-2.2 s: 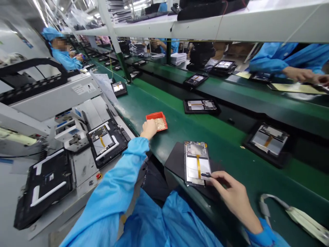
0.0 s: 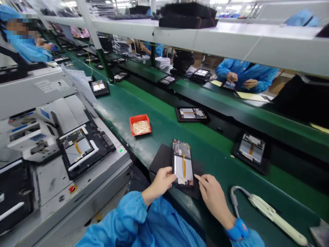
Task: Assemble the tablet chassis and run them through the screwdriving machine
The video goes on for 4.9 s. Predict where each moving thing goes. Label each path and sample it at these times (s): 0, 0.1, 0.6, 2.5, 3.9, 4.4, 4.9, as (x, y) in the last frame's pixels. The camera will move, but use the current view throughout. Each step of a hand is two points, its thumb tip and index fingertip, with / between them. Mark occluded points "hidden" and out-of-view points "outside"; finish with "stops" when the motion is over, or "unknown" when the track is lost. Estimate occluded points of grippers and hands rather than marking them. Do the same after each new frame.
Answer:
tablet chassis with orange ribbon: (182, 163) (174, 166) (29, 200) (54, 103) stops
tablet chassis with orange ribbon: (77, 147) (77, 147) (68, 142) hidden (249, 180) outside outside
tablet chassis with orange ribbon: (252, 149) (252, 149) hidden hidden (290, 169) outside (267, 175)
left hand: (178, 177)/(176, 177) (166, 178)/(166, 179) (39, 222)/(51, 217) (119, 158)/(123, 152) (220, 173)/(211, 164) (303, 184)/(297, 176) (235, 168)/(235, 167)
right hand: (201, 182)/(195, 176) (198, 174)/(193, 169) (69, 146)/(66, 139) unknown

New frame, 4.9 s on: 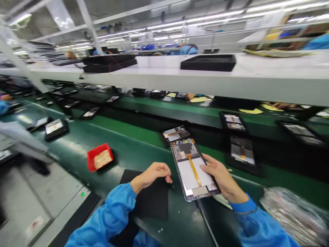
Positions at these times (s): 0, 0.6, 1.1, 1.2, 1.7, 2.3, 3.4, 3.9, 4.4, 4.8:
tablet chassis with orange ribbon: (193, 168) (129, 187) stops
small black strip: (172, 186) (115, 202) (120, 200) (116, 207) (116, 199) (117, 202) (119, 198) (140, 195) (138, 211) (136, 212)
left hand: (172, 172)/(173, 171) (113, 187)/(115, 187) (109, 196)/(114, 202) (111, 203)/(114, 210) (113, 202)/(114, 203) (112, 207)/(118, 209) (108, 204)/(112, 204) (87, 161)/(89, 161) (98, 199)/(105, 198) (120, 225)/(130, 215)
right hand: (201, 164)/(199, 154) (131, 198)/(132, 189) (122, 200)/(119, 200) (121, 202)/(116, 202) (109, 208)/(119, 203) (114, 208)/(119, 207) (114, 207)/(120, 201) (143, 196)/(143, 195) (142, 213)/(139, 213) (143, 214)/(138, 214)

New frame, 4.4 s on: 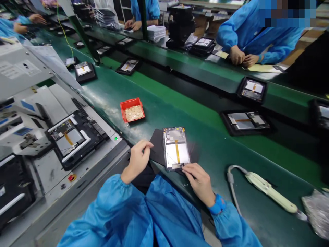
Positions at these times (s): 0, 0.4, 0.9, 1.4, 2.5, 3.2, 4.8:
tablet chassis with orange ribbon: (68, 137) (68, 137) (68, 137) (68, 137) (51, 131) (60, 105) hidden
tablet chassis with orange ribbon: (176, 148) (176, 148) (176, 148) (177, 149) outside (32, 138) hidden
tablet chassis with orange ribbon: (248, 121) (248, 121) (248, 121) (248, 121) hidden hidden (311, 146)
left hand: (147, 147)/(153, 148) (164, 172)/(173, 168) (173, 180)/(179, 170) (169, 160)/(168, 158) (14, 223)/(32, 212) (48, 144)/(55, 149) unknown
right hand: (185, 171)/(180, 170) (185, 171)/(178, 170) (189, 175)/(181, 167) (197, 173)/(190, 163) (49, 137)/(45, 130) (64, 100)/(63, 88) (286, 144)/(293, 141)

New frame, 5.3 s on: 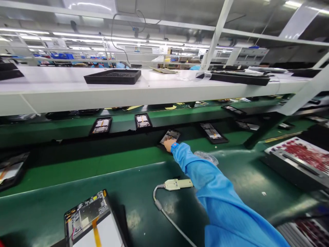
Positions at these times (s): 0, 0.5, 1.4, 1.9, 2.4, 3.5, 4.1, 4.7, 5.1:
tablet chassis with orange ribbon: hidden (116, 207) (171, 147) hidden hidden hidden hidden hidden hidden
tablet chassis with orange ribbon: (170, 139) (174, 133) (139, 175) outside outside stops
right hand: (164, 145)/(165, 141) (177, 135)/(176, 131) (165, 183)/(147, 178) outside outside outside outside outside outside

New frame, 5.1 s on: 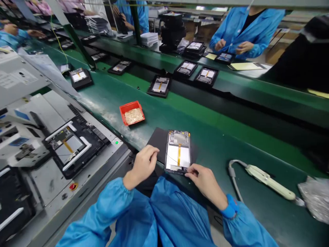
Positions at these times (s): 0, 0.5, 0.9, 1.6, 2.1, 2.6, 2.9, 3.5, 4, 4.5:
tablet chassis with orange ribbon: (67, 145) (67, 145) (67, 145) (67, 145) (67, 145) (67, 145) (68, 137) (77, 122) (116, 105) (182, 142)
tablet chassis with orange ribbon: (178, 151) (178, 151) (178, 151) (178, 151) (181, 151) (60, 182) (34, 205) (49, 151) (63, 141) (61, 147)
left hand: (154, 152)/(159, 152) (163, 177)/(171, 173) (171, 181)/(178, 173) (164, 175)/(170, 168) (173, 167)/(171, 169) (53, 212)/(67, 204) (25, 234)/(41, 224) (41, 165)/(52, 165) (58, 164)/(64, 155) (116, 152)/(120, 144)
right hand: (187, 174)/(189, 176) (184, 174)/(184, 177) (187, 175)/(185, 174) (197, 177)/(189, 167) (198, 172)/(191, 164) (77, 143)/(74, 140) (49, 147)/(44, 139) (65, 114)/(64, 108) (107, 93)/(106, 81) (181, 137)/(174, 123)

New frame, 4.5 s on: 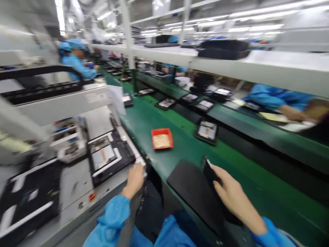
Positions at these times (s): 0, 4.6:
tablet chassis with orange ribbon: (207, 130) (225, 212)
left hand: (140, 172)/(145, 165) (225, 223)/(213, 215)
right hand: (217, 181)/(210, 164) (210, 214)/(214, 213)

